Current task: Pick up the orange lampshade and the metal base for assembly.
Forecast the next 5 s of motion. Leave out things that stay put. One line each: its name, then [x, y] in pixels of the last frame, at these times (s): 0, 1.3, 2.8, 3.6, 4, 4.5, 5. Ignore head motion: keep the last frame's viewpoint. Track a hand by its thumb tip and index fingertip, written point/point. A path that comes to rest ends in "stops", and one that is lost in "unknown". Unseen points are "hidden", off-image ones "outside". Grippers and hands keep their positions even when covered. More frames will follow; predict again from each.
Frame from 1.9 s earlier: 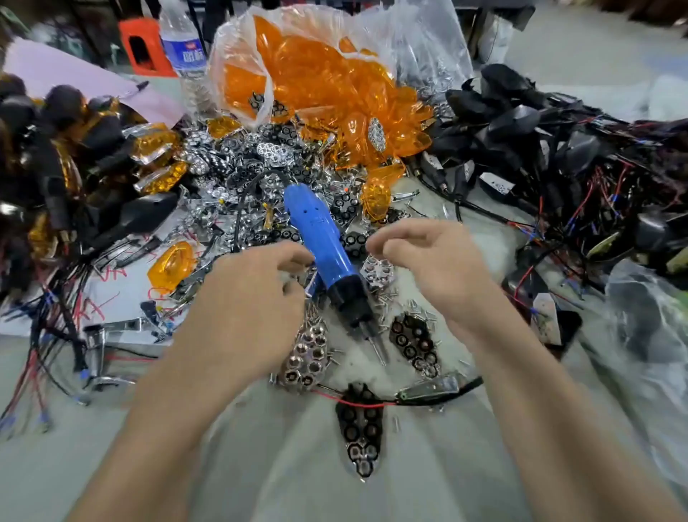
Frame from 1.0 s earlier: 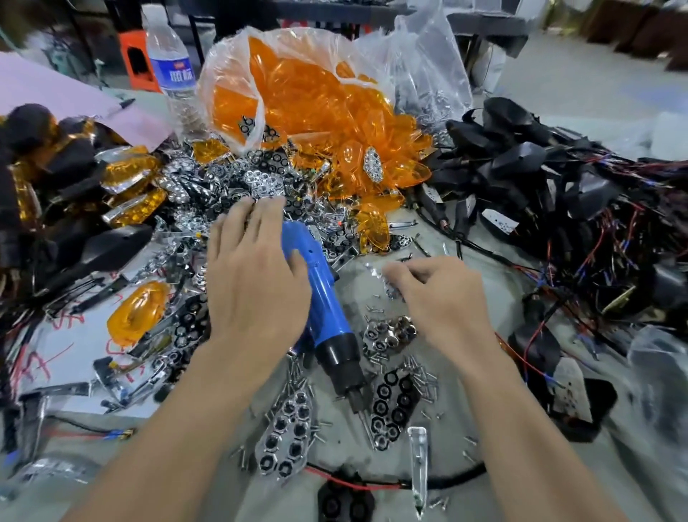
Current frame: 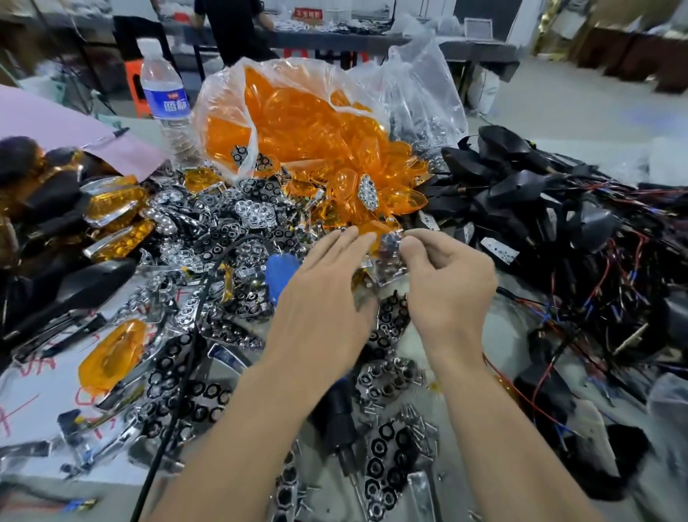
orange lampshade: [368, 239] [359, 246] [332, 259] [325, 262] stops
chrome trim strip: [388, 254] hidden [342, 267] [346, 259] [344, 249] [343, 255] [340, 259]
left hand: [372, 292]/[370, 226] [375, 263]/[383, 244] [336, 272]/[340, 259] [332, 263]/[340, 247] [334, 268]/[336, 251] [336, 269]/[333, 247] [338, 272]/[337, 257]
right hand: [407, 240]/[393, 240] [374, 248]/[363, 243] [350, 299]/[362, 278] [347, 274]/[331, 239] [354, 265]/[338, 233] [357, 267]/[342, 237] [354, 269]/[345, 242]

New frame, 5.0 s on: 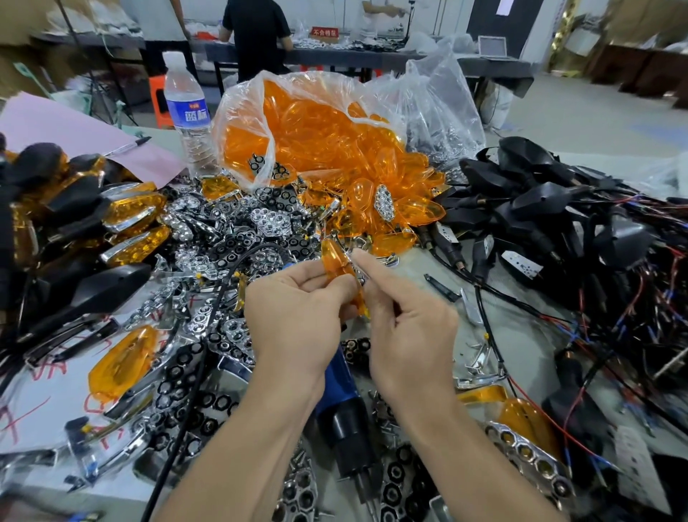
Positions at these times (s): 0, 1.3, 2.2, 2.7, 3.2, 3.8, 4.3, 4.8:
orange lampshade: [341, 271] [350, 263] [367, 326] stops
black lamp housing with wire: [446, 239] [446, 239] [482, 243] [315, 253] [351, 260] [382, 281] [323, 267] [266, 266]
left hand: [354, 283]/[354, 268] [358, 268]/[355, 252] [392, 296]/[398, 281] [355, 278]/[343, 240] [361, 261]/[384, 249] [382, 275]/[409, 251] [328, 267]/[344, 253] [266, 263]/[277, 233]
right hand: [371, 280]/[362, 252] [366, 282]/[357, 287] [490, 248]/[480, 257] [350, 370]/[338, 343] [368, 270]/[366, 246] [385, 272]/[376, 247] [372, 262]/[368, 241] [268, 232]/[258, 218]

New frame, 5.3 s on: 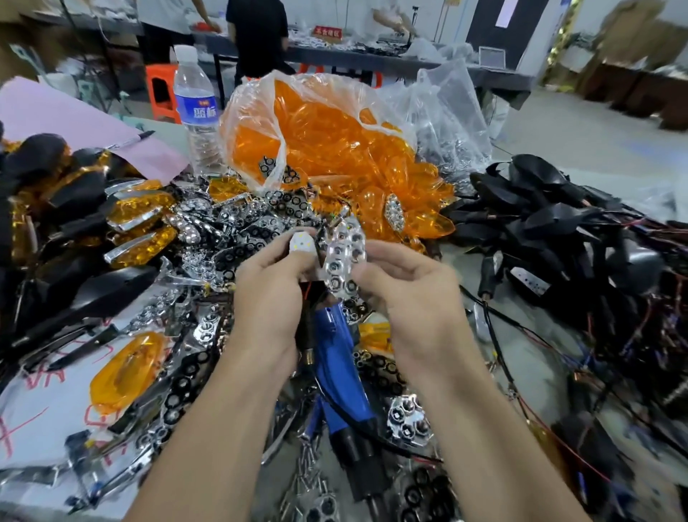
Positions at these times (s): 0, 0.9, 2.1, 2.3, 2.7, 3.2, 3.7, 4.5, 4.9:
black lamp housing with wire: [304, 258] [338, 306] [334, 314] [332, 313] [332, 303] [347, 293] [305, 267] [311, 267] [319, 264]
chrome honeycomb reflector: [344, 256] [351, 279] [340, 292] [333, 297] [328, 286] [345, 277] [296, 252] [304, 254] [314, 254]
left hand: [311, 256]/[325, 234] [358, 265]/[365, 255] [347, 277]/[362, 253] [337, 285]/[358, 254] [332, 258]/[352, 241] [349, 284]/[363, 242] [302, 257]/[304, 220] [310, 262]/[309, 206] [319, 262]/[306, 208]
right hand: [349, 270]/[358, 248] [354, 291]/[364, 273] [344, 297]/[349, 285] [336, 303]/[349, 291] [337, 293]/[343, 283] [354, 290]/[363, 284] [330, 344]/[335, 319] [345, 325]/[352, 311] [357, 317]/[356, 299]

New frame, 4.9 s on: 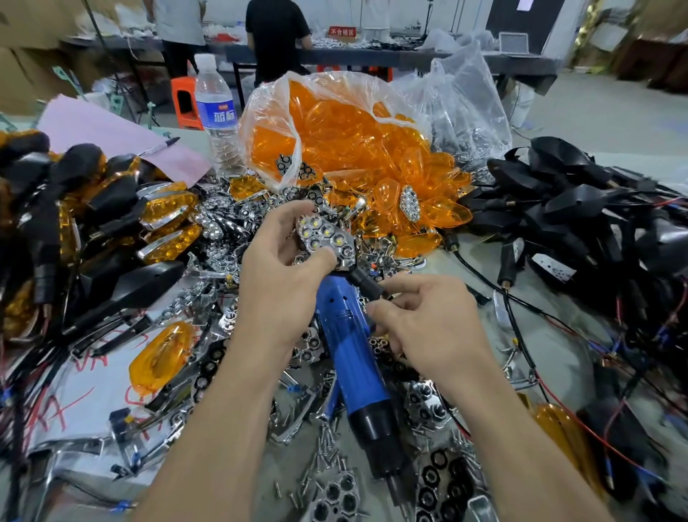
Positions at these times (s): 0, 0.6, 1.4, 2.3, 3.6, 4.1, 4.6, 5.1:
orange lampshade: hidden hidden hidden [413, 340] [382, 263] [388, 261] [382, 277] [399, 284]
chrome trim strip: hidden hidden hidden hidden [397, 267] [401, 266] [395, 279] [413, 298]
black lamp housing with wire: [332, 250] [354, 284] [378, 290] [368, 297] [364, 278] [374, 280] [368, 290] [413, 309]
chrome honeycomb reflector: [327, 241] [350, 276] [375, 284] [365, 287] hidden hidden hidden hidden
left hand: [332, 248]/[319, 197] [350, 249]/[352, 241] [370, 243]/[381, 259] [363, 262]/[376, 274] [355, 262]/[374, 241] [366, 262]/[363, 237] [367, 255]/[378, 242] [385, 260]/[406, 244]
right hand: [372, 303]/[370, 286] [362, 268]/[347, 278] [379, 262]/[363, 280] [422, 330]/[417, 330] [369, 296]/[379, 243] [378, 299]/[383, 245] [368, 300]/[363, 242] [396, 270]/[393, 242]

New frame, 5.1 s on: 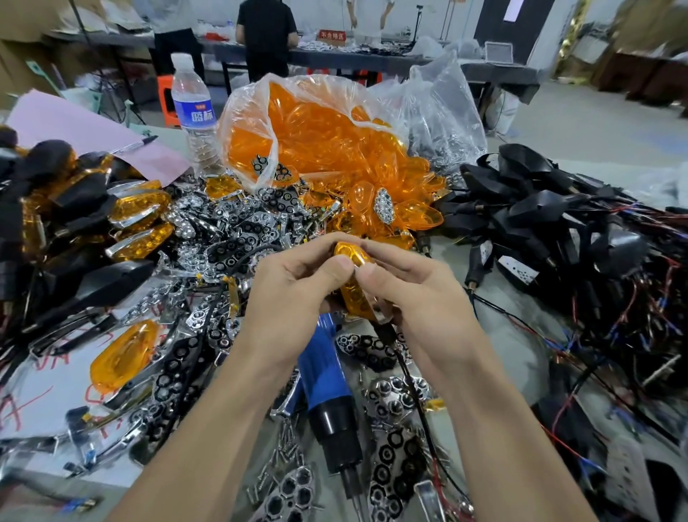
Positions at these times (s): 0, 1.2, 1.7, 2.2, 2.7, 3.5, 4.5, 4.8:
orange lampshade: [356, 282] [365, 272] [395, 246] [455, 239] [435, 245] [358, 281] stops
chrome trim strip: [371, 296] [356, 284] [397, 254] [442, 262] [427, 238] [355, 293] [354, 271] [354, 264]
black lamp housing with wire: [371, 307] [381, 263] [401, 289] [427, 234] [411, 232] [355, 248] [351, 240] [353, 238]
left hand: [346, 259]/[365, 244] [350, 264]/[360, 242] [367, 278]/[370, 239] [406, 307]/[397, 255] [308, 254]/[287, 201] [363, 261]/[371, 239] [354, 247]/[365, 221] [364, 263]/[375, 228]
right hand: [356, 269]/[352, 242] [346, 301]/[355, 239] [378, 260]/[380, 230] [455, 242]/[437, 238] [442, 244]/[422, 237] [359, 276]/[349, 243] [341, 267]/[338, 236] [351, 270]/[347, 233]

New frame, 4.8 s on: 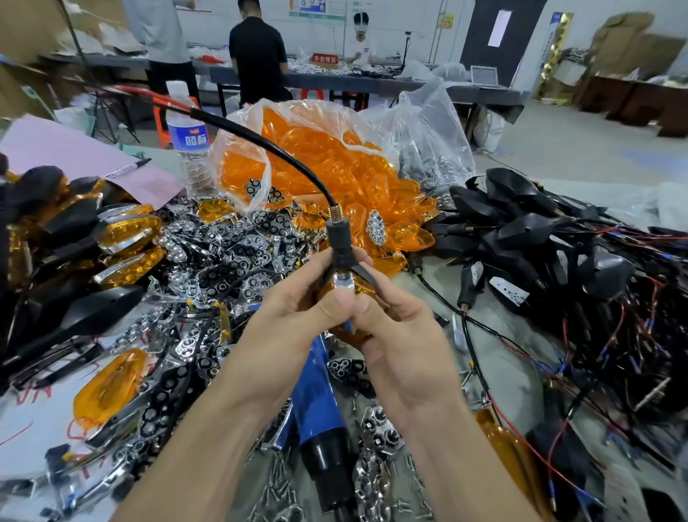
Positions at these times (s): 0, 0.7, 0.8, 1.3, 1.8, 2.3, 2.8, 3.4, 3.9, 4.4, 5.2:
orange lampshade: [348, 307] [343, 298] [346, 294] [342, 297] [340, 309] [337, 301] [327, 306] [332, 321] [333, 320] [333, 306] [346, 295]
chrome trim strip: [345, 293] [344, 289] [355, 287] [353, 293] [351, 296] [349, 290] [315, 296] [323, 316] [332, 318] [341, 319] [342, 305]
black lamp housing with wire: [344, 267] [320, 269] [327, 270] [325, 276] [323, 285] [321, 280] [317, 260] [331, 271] [339, 301] [364, 305] [369, 300]
left hand: [355, 293]/[365, 257] [340, 283]/[344, 264] [346, 285]/[347, 257] [335, 303]/[341, 261] [327, 307]/[341, 285] [320, 301]/[335, 269] [308, 276]/[331, 251] [327, 285]/[351, 268] [369, 327]/[355, 245] [345, 332]/[317, 242] [319, 265]/[343, 265]
right hand: [342, 299]/[338, 260] [319, 313]/[317, 278] [327, 304]/[318, 290] [327, 318]/[321, 284] [323, 319]/[315, 311] [319, 314]/[325, 277] [336, 298]/[341, 275] [329, 298]/[316, 310] [383, 304]/[370, 260] [367, 321]/[354, 285] [330, 322]/[330, 301]

